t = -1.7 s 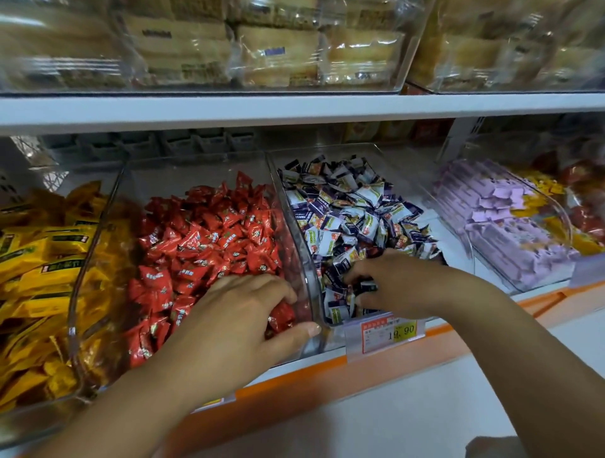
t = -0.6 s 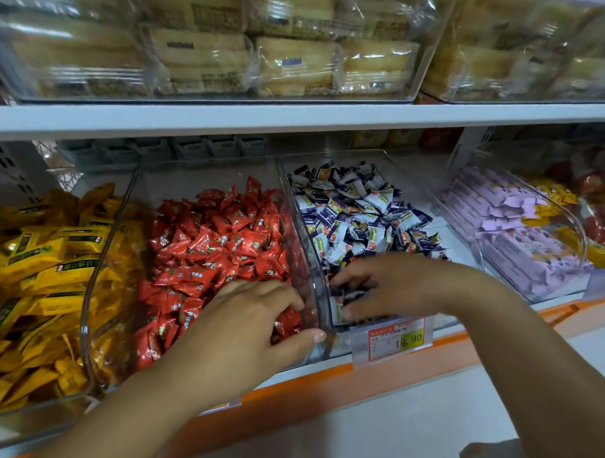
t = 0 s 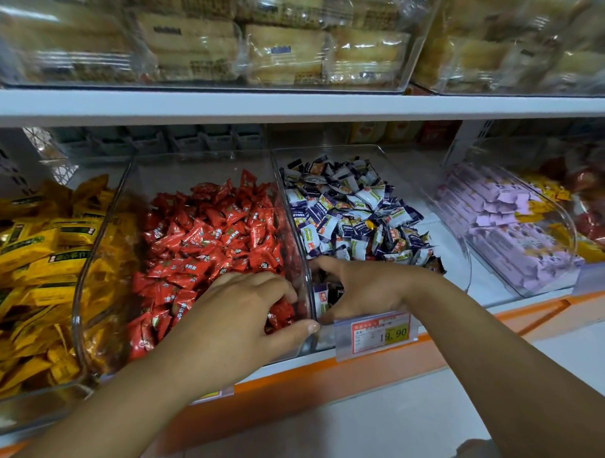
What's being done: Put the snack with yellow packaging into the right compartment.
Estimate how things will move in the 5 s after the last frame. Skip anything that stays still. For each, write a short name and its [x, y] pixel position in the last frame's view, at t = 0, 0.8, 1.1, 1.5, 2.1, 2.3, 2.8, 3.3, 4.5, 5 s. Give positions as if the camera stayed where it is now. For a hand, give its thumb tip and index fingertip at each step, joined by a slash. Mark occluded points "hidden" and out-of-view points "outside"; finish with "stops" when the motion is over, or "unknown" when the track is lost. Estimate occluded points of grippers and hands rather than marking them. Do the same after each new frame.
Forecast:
yellow snack packet: hidden hidden [321, 241] [334, 193] [330, 224] [342, 235] [350, 228] [307, 248] [259, 285] [253, 283]
yellow snack packet: hidden hidden hidden [347, 204] [333, 255] [333, 255] [333, 255] [333, 255] [277, 269] [268, 265]
yellow snack packet: hidden hidden hidden hidden [377, 280] [377, 280] [377, 280] [377, 280] hidden [370, 259]
left hand: [320, 330]/[307, 300] [325, 322]/[304, 298] [322, 324]/[307, 294] [320, 325]/[310, 292] [316, 328]/[312, 286] [317, 328]/[312, 289] [319, 324]/[307, 294] [310, 291]/[293, 220] [306, 288]/[301, 255] [289, 281]/[283, 264]
right hand: [311, 325]/[299, 265] [311, 315]/[297, 272] [321, 243]/[323, 211] [328, 254]/[339, 188] [320, 242]/[312, 194] [347, 228]/[342, 221] [335, 234]/[336, 217] [318, 251]/[312, 229] [290, 264]/[289, 233] [360, 269]/[366, 250]

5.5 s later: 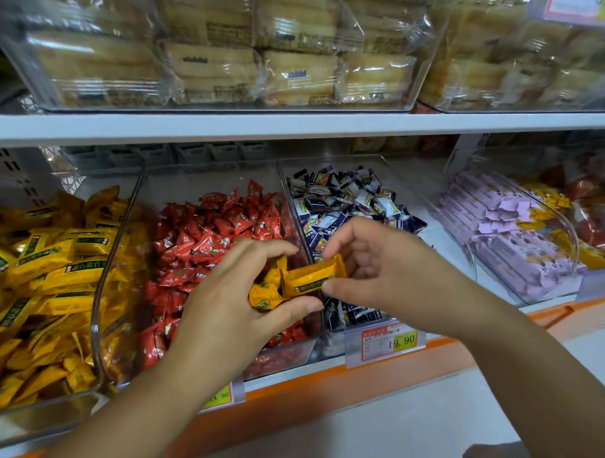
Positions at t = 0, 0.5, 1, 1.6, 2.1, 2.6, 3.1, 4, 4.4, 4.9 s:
yellow snack packet: [264, 297] [256, 296] [260, 297] [259, 300] [262, 299] [66, 291] outside hidden hidden hidden
yellow snack packet: [273, 275] [264, 279] [269, 280] [267, 283] [270, 282] [31, 274] hidden hidden hidden hidden
yellow snack packet: [313, 276] [293, 274] [296, 276] [295, 280] [298, 280] [101, 251] outside hidden hidden hidden
yellow snack packet: hidden hidden [374, 240] [373, 245] [371, 224] [212, 219] [31, 257] hidden hidden hidden
left hand: [319, 303]/[300, 258] [303, 289]/[293, 269] [305, 294]/[296, 270] [302, 298]/[293, 272] [305, 297]/[296, 268] [121, 267]/[126, 238] outside [289, 309]/[292, 258] [341, 316]/[296, 301] [336, 321]/[301, 306]
right hand: [322, 289]/[322, 261] [391, 221]/[377, 218] [363, 248]/[374, 227] [383, 246]/[367, 237] [366, 229]/[368, 228] [211, 224]/[198, 204] [30, 289]/[18, 223] [372, 242]/[349, 235] [336, 295]/[321, 261] [364, 249]/[358, 222]

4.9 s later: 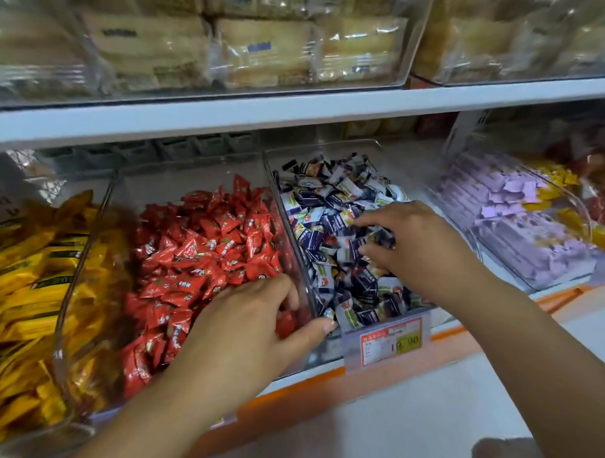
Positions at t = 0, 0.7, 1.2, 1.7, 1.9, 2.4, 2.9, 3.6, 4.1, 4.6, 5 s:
red wrapped candy: hidden hidden [361, 242] [390, 242] [369, 276] [369, 268] [379, 251] hidden hidden hidden hidden
left hand: [329, 332]/[293, 312] [327, 335]/[295, 311] [329, 335]/[294, 312] [328, 334]/[295, 312] [328, 332]/[295, 313] [328, 334]/[296, 312] [329, 333]/[295, 311] [327, 332]/[293, 311] [333, 329]/[301, 296] [330, 332]/[303, 272] [334, 330]/[303, 274]
right hand: [359, 244]/[352, 216] [330, 252]/[324, 231] [350, 252]/[336, 222] [376, 251]/[374, 245] [362, 275]/[341, 268] [356, 275]/[342, 244] [359, 255]/[349, 246] [323, 217]/[308, 213] [358, 247]/[348, 232] [319, 278]/[313, 234] [311, 275]/[309, 240]

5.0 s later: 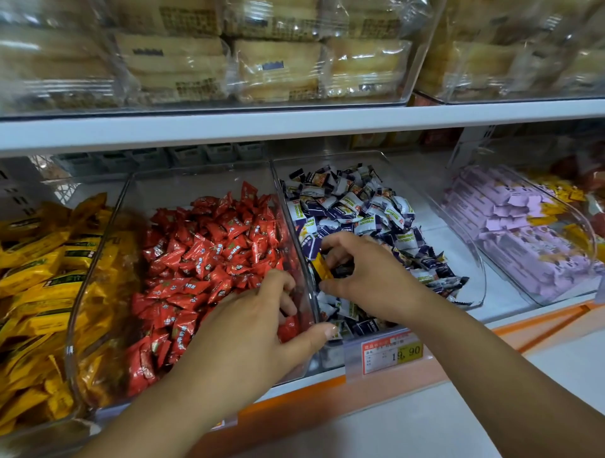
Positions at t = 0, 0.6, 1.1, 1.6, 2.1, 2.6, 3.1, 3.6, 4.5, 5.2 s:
yellow snack packet: [322, 267] [332, 228] [266, 275] [285, 314] [287, 317] stops
left hand: [334, 335]/[306, 280] [317, 296]/[291, 244] [282, 277]/[291, 279] [330, 338]/[302, 298] [333, 337]/[301, 305] [334, 329]/[294, 309] [333, 335]/[295, 309] stops
right hand: [314, 282]/[313, 248] [332, 242]/[318, 226] [322, 259]/[306, 255] [302, 279]/[303, 276] [304, 215]/[301, 196] [326, 342]/[303, 266] [335, 320]/[313, 273] [314, 210]/[317, 187] [353, 296]/[339, 260] [378, 243]/[375, 204]

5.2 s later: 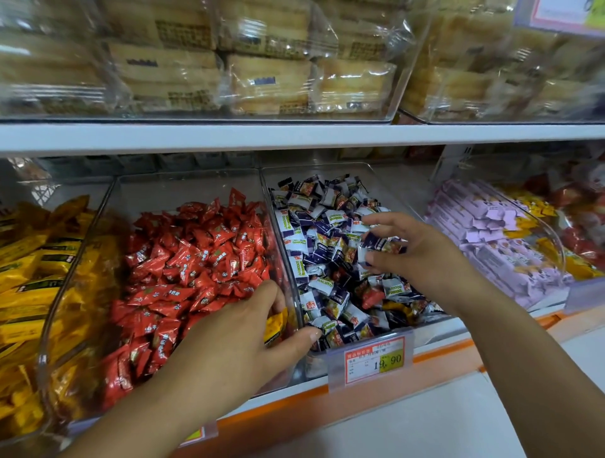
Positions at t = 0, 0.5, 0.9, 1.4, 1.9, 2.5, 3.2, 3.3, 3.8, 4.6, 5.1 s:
red wrapped candy: [372, 297] [370, 292] [349, 275] [361, 278] [375, 280] [279, 247] hidden hidden hidden hidden hidden
red wrapped candy: hidden hidden hidden hidden [346, 261] [269, 230] hidden hidden hidden hidden hidden
right hand: [364, 252]/[361, 214] [369, 298]/[346, 283] [358, 260]/[335, 258] [339, 279]/[333, 267] [352, 254]/[359, 256] [290, 230]/[284, 223] [356, 324]/[341, 264] [359, 326]/[340, 267] [355, 328]/[333, 270] [359, 294]/[340, 253] [325, 203]/[339, 185]

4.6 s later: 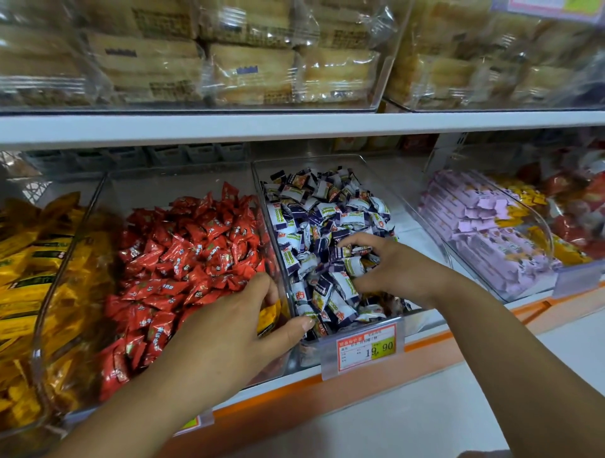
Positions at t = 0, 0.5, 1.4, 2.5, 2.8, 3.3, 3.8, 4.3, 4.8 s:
yellow snack packet: [268, 317] [267, 316] [266, 317] [262, 305] [258, 301] [248, 300] [245, 304] [240, 294] [236, 294]
yellow snack packet: hidden [339, 229] [354, 228] [345, 235] [322, 270] [329, 318] [329, 318] [320, 296] [278, 299]
yellow snack packet: hidden [330, 260] [349, 280] [354, 260] [356, 259] [293, 272] [285, 289] [256, 276] [250, 280]
yellow snack packet: hidden [295, 236] [307, 248] stops
left hand: [310, 334]/[276, 308] [309, 333]/[275, 309] [310, 332]/[274, 309] [304, 322]/[275, 301] [299, 312]/[275, 292] [302, 308]/[294, 261] [302, 314]/[294, 260] [274, 283]/[279, 250] [303, 322]/[281, 264]
right hand: [351, 284]/[332, 244] [316, 195]/[330, 177] [356, 241]/[344, 221] [350, 257]/[348, 234] [346, 263]/[334, 242] [307, 281]/[294, 246] [300, 297]/[291, 246] [318, 324]/[332, 310] [297, 298]/[278, 277]

